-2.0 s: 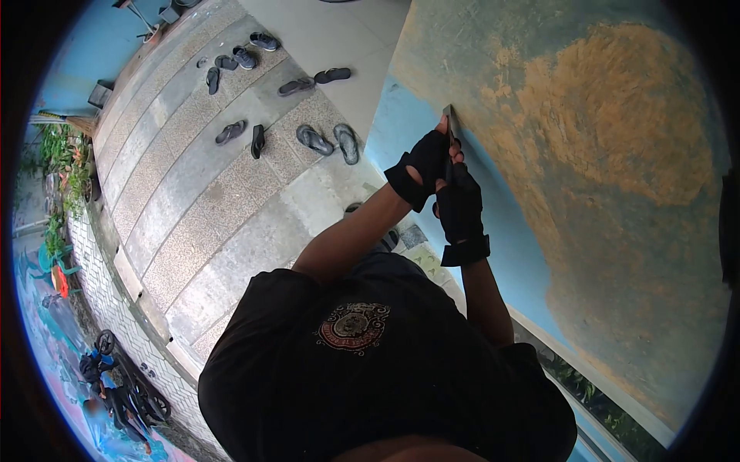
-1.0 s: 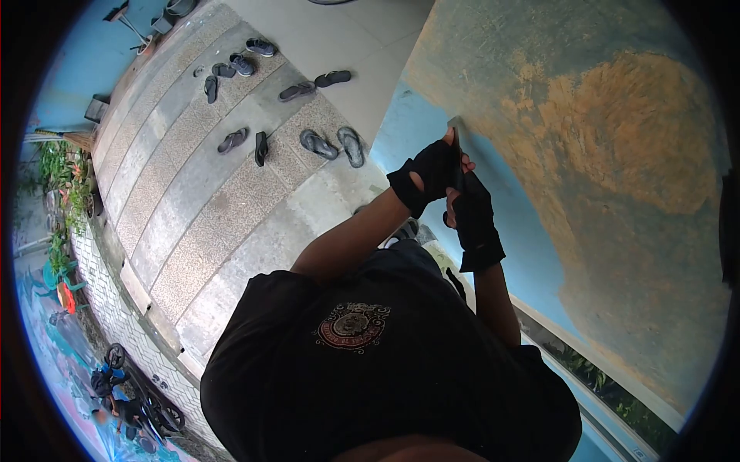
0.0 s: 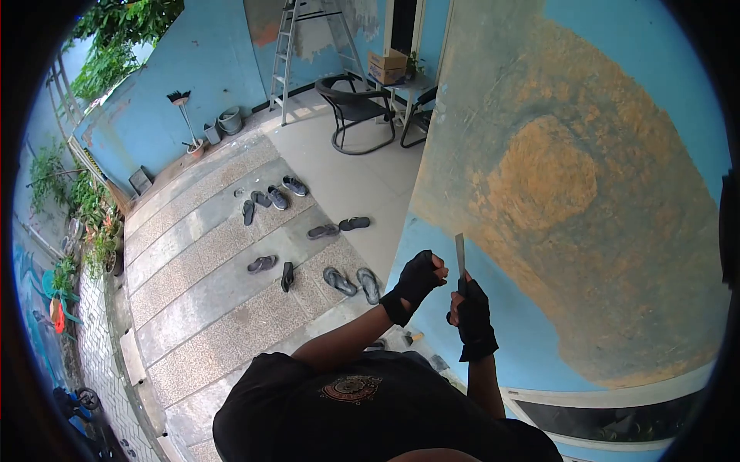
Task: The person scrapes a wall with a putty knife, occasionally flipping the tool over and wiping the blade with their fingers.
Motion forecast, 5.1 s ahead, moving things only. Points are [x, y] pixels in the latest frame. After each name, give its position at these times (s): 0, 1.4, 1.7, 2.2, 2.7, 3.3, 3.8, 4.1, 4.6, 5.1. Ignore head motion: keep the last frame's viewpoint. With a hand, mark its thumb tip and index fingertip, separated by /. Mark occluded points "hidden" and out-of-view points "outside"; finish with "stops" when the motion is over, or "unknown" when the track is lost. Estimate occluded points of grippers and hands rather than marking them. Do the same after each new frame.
metal putty knife: [462, 268] [445, 297] [404, 260] [403, 234] [451, 256] [453, 264] [456, 271] [456, 256] [437, 262] [447, 260]
left hand: [445, 269]/[437, 266] [428, 299]/[438, 292] [407, 284]/[421, 275] [417, 250]/[412, 258] [433, 271]/[455, 286] [459, 296]/[467, 288] [456, 303]/[470, 292] [449, 311]/[471, 291] [442, 296]/[452, 286] [435, 308]/[471, 313]
right hand: [455, 297]/[460, 271] [425, 315]/[433, 299] [391, 278]/[402, 264] [426, 277]/[441, 252] [516, 290]/[491, 248] [508, 291]/[483, 253] [507, 296]/[488, 262] [500, 291]/[475, 254] [486, 285]/[464, 251] [504, 287]/[464, 239]

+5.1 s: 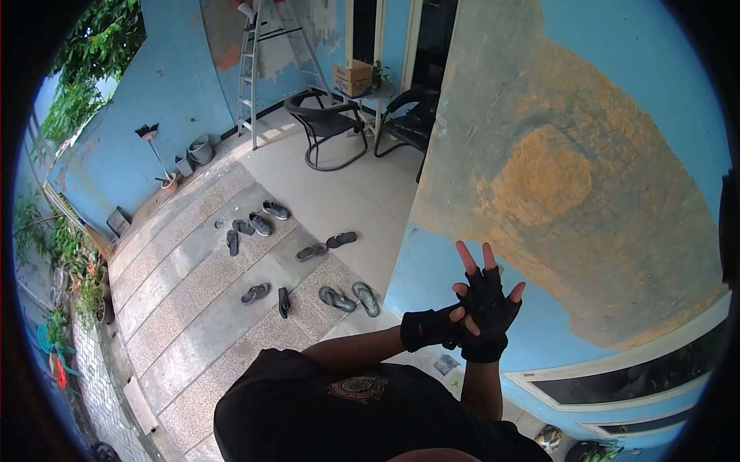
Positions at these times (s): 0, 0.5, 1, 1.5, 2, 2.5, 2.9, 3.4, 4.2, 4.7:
metal putty knife: [466, 264] [476, 261] [432, 267] [446, 271] [469, 267] [469, 262] [461, 255] stops
left hand: [468, 310]/[495, 308] [479, 307]/[490, 309] [442, 272]/[450, 279] [451, 279]/[452, 287] [463, 262]/[474, 273] [458, 252]/[469, 264] [453, 250]/[464, 264] stops
right hand: [528, 280]/[487, 244] [524, 274]/[485, 242] [485, 288]/[473, 285] [442, 298]/[447, 285] [473, 292]/[471, 290] [470, 289]/[470, 287] [467, 285]/[467, 284] [461, 283]/[461, 272] stops

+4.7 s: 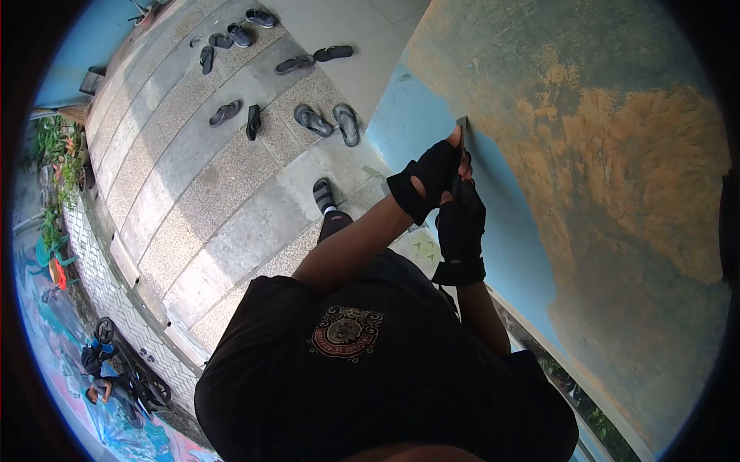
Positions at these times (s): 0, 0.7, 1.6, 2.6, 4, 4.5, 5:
metal putty knife: [462, 148] [445, 128] [445, 125] [454, 133] [440, 119] [461, 143] [456, 142]
left hand: [455, 127]/[458, 158] [438, 109]/[441, 137] [432, 100]/[440, 130] [447, 111]/[453, 140] [433, 99]/[438, 127] [452, 124]/[454, 152] [447, 124]/[453, 151]
right hand: [445, 189]/[448, 176] [428, 175]/[436, 158] [430, 168]/[438, 152] [435, 176]/[445, 157] [426, 165]/[435, 148] [441, 189]/[449, 173] [440, 191]/[450, 173]

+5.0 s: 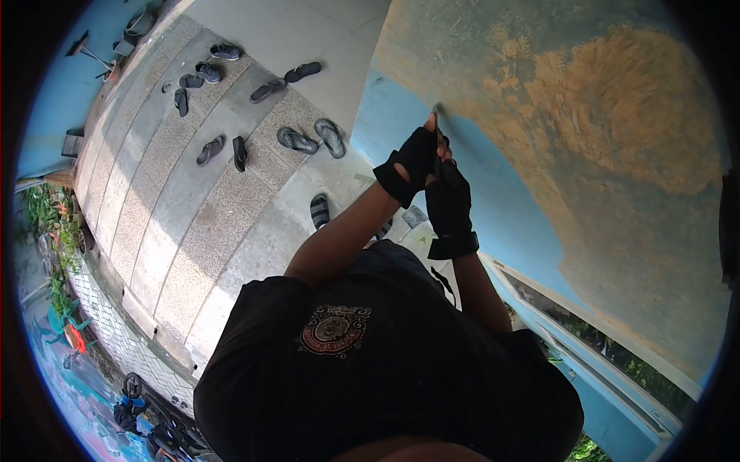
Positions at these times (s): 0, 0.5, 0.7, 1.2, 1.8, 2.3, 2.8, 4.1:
metal putty knife: [437, 129] [440, 150] [418, 149] [444, 184] [414, 277] [423, 328] [432, 337] [470, 185]
left hand: [426, 115]/[436, 138] [415, 143]/[426, 153] [407, 162]/[409, 163] [375, 197]/[362, 205] [373, 279]/[400, 276] [378, 341]/[396, 330] [357, 305]/[362, 310] [458, 186]/[454, 176]
right hand: [432, 177]/[438, 159] [443, 192]/[444, 156] [426, 195]/[424, 160] [423, 225]/[437, 190] [390, 302]/[420, 285] [401, 341]/[426, 330] [403, 344]/[442, 339] [464, 223]/[469, 190]

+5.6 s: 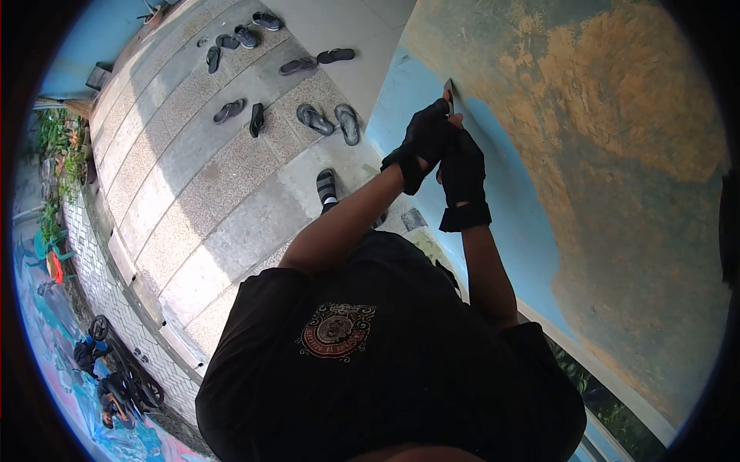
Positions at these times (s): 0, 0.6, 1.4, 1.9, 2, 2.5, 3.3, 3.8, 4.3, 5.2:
metal putty knife: [451, 106] [449, 103] [439, 91] [437, 92] [443, 94] [440, 89] [441, 88] [425, 71] [440, 88] [466, 120]
left hand: [459, 121]/[458, 104] [454, 115]/[455, 110] [447, 106]/[444, 95] [446, 112]/[444, 105] [447, 109]/[449, 104] [447, 103]/[446, 100] [449, 100]/[445, 102] [436, 79]/[434, 81] [403, 85]/[405, 88] [466, 135]/[460, 134]
right hand: [448, 128]/[439, 129] [442, 131]/[440, 119] [427, 121]/[428, 109] [425, 125]/[423, 114] [433, 126]/[430, 114] [429, 122]/[427, 107] [430, 119]/[427, 105] [424, 104]/[422, 97] [396, 117]/[397, 109] [458, 149]/[453, 143]

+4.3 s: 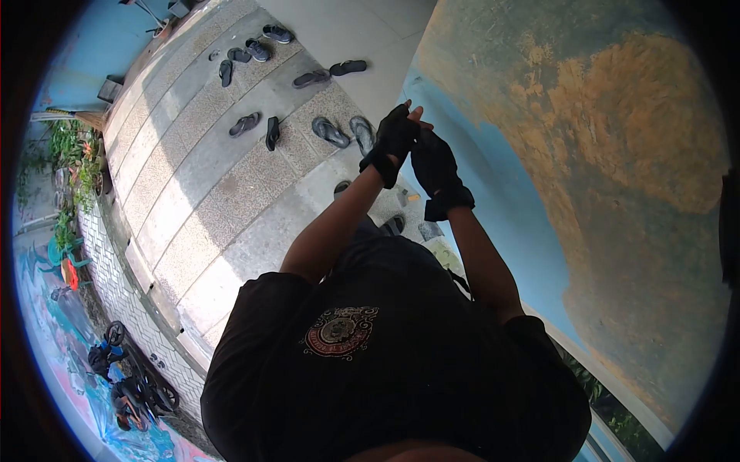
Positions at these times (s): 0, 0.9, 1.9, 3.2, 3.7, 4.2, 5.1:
metal putty knife: [453, 111] [479, 144] [449, 109] [480, 147] [481, 149] [474, 142] [480, 145]
left hand: [417, 107]/[419, 109] [479, 158]/[474, 157] [460, 124]/[454, 126] [486, 163]/[477, 159] stops
right hand: [411, 141]/[411, 132] [471, 173]/[467, 166] [441, 140]/[445, 134] [473, 183]/[469, 184] [473, 187]/[471, 184] [470, 180]/[469, 169] [472, 183]/[470, 181]

